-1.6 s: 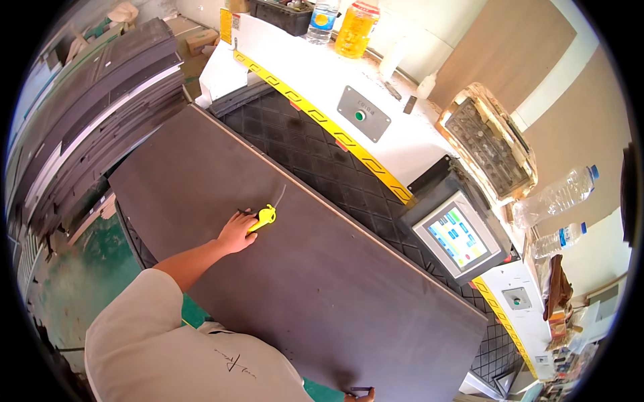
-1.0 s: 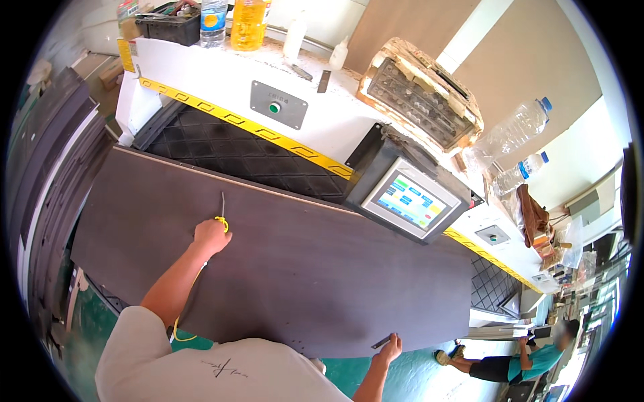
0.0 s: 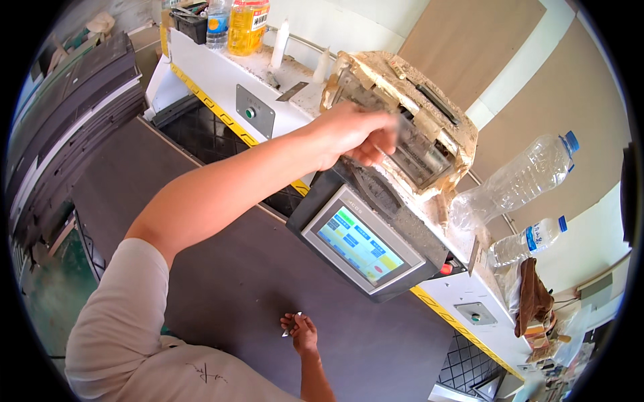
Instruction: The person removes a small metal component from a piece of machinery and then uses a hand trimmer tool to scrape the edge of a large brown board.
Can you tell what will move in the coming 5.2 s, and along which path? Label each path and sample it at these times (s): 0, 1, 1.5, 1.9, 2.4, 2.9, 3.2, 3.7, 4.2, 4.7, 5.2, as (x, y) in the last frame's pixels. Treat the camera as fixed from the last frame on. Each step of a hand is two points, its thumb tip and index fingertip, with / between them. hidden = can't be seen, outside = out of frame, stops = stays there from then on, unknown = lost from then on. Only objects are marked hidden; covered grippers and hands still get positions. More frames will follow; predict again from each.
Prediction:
clear plastic drawer of repair sticks: (411, 136) (418, 176) (393, 154) (388, 148) (384, 135) stops
left hand: (395, 120)/(390, 139) (441, 165)/(429, 151) (422, 146)/(415, 142) (428, 146)/(415, 144) (415, 99)/(405, 96) (358, 68)/(353, 62) (356, 82)/(349, 74) (368, 107)/(363, 98) (409, 142)/(388, 123) (402, 127)/(378, 118) (383, 116)/(376, 105)

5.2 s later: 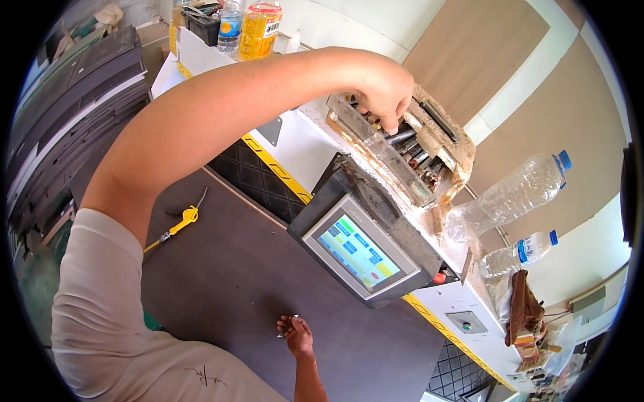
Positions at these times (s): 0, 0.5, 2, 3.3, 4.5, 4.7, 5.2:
left hand: (388, 132)/(383, 121) (386, 135)/(384, 127) (388, 128)/(372, 111) (375, 117)/(374, 105) (351, 94)/(351, 82) (334, 98)/(338, 88) (330, 110)/(353, 97)

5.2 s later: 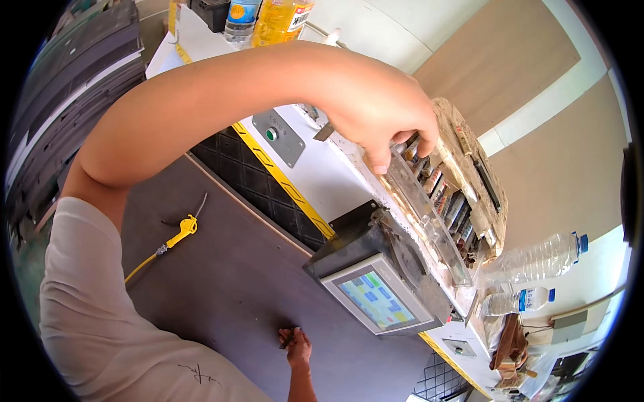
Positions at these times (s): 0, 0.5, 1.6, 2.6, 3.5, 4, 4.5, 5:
flat metal scraper blade: (290, 338) (279, 336) stops
clear plastic drawer of repair sticks: (431, 211) (441, 224) (447, 197) (447, 198) (447, 198) (447, 198) (447, 198) hidden
clear plastic drawer of repair sticks: hidden hidden (436, 216) (443, 231) (424, 226) stops
left hand: (381, 168)/(407, 149) (421, 199)/(472, 144) (443, 167)/(451, 149) (420, 218)/(418, 218) (380, 272)/(399, 271) (351, 218)/(359, 203) (405, 188)/(406, 173) (411, 179)/(409, 175)
right hand: (297, 330)/(292, 331) (282, 326)/(279, 326) stops

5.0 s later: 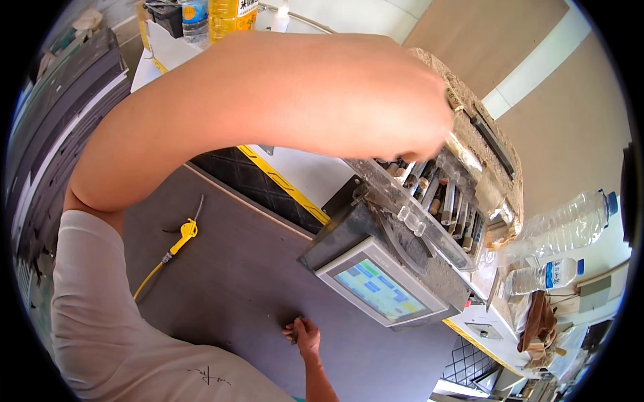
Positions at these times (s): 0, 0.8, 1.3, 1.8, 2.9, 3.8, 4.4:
flat metal scraper blade: (295, 332) (294, 330) (294, 331) (292, 330) (294, 321) (81, 304) (51, 280)
gray wax filler stick: hidden hidden hidden (420, 189) (210, 288) (73, 300) (48, 282)
left hand: (385, 142)/(383, 138) (397, 173)/(405, 179) (404, 163)/(421, 182) (405, 172)/(424, 179) (218, 296)/(226, 299) (79, 312)/(74, 298) (48, 287)/(50, 281)
right hand: (297, 320)/(293, 321) (297, 319)/(294, 319) (297, 319)/(294, 319) (296, 318)/(292, 318) (297, 318)/(292, 316) (85, 304)/(71, 290) (53, 286)/(51, 280)

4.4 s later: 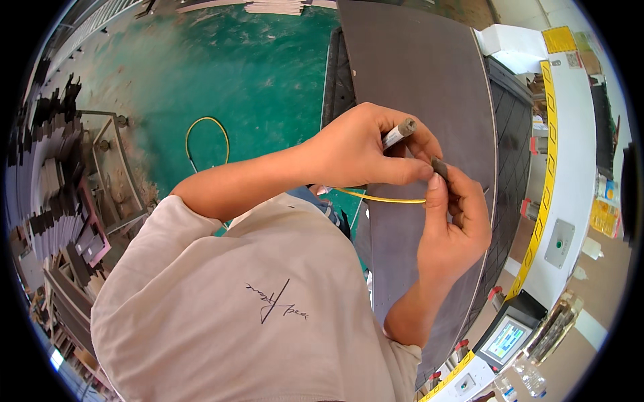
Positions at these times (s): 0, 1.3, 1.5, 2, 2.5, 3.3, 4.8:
flat metal scraper blade: (441, 171) (343, 47) (305, 18) hidden hidden (320, 29) (341, 78)
gray wax filler stick: (397, 134) (323, 55) (293, 26) outside (396, 1) (406, 24) hidden
left hand: (426, 172)/(428, 159) (328, 63)/(342, 60) (290, 27)/(300, 37) outside/(300, 5) outside/(423, 13) (425, 40)/(415, 47) (410, 130)/(411, 132)
right hand: (434, 181)/(442, 171) (332, 51)/(343, 44) (299, 22)/(309, 17) outside/(322, 12) (382, 45)/(368, 47) (326, 35)/(329, 38) (342, 78)/(337, 80)

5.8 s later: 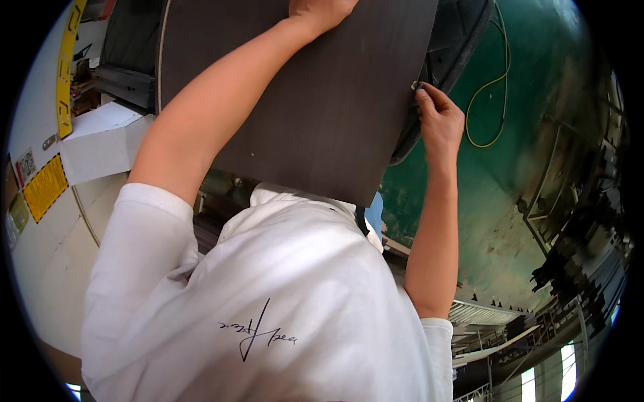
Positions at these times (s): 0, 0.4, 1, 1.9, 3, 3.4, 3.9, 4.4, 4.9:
flat metal scraper blade: (418, 87) (416, 83) (429, 83) (364, 182) (372, 212) (399, 135) (412, 89) (411, 89) (414, 94)
gray wax filler stick: hidden (315, 88) (319, 100) (318, 170) (342, 211) (376, 154) hidden hidden hidden
left hand: outside (326, 94)/(325, 81) (319, 105)/(333, 99) (329, 190)/(347, 169) (336, 217)/(347, 203) (360, 148)/(373, 136) outside stops
right hand: (422, 90)/(421, 87) (423, 82)/(422, 80) (432, 90)/(426, 88) (356, 183)/(370, 183) (354, 217)/(361, 214) (415, 191)/(396, 204) (419, 90)/(414, 90) (412, 87)/(411, 91) (420, 91)/(418, 93)

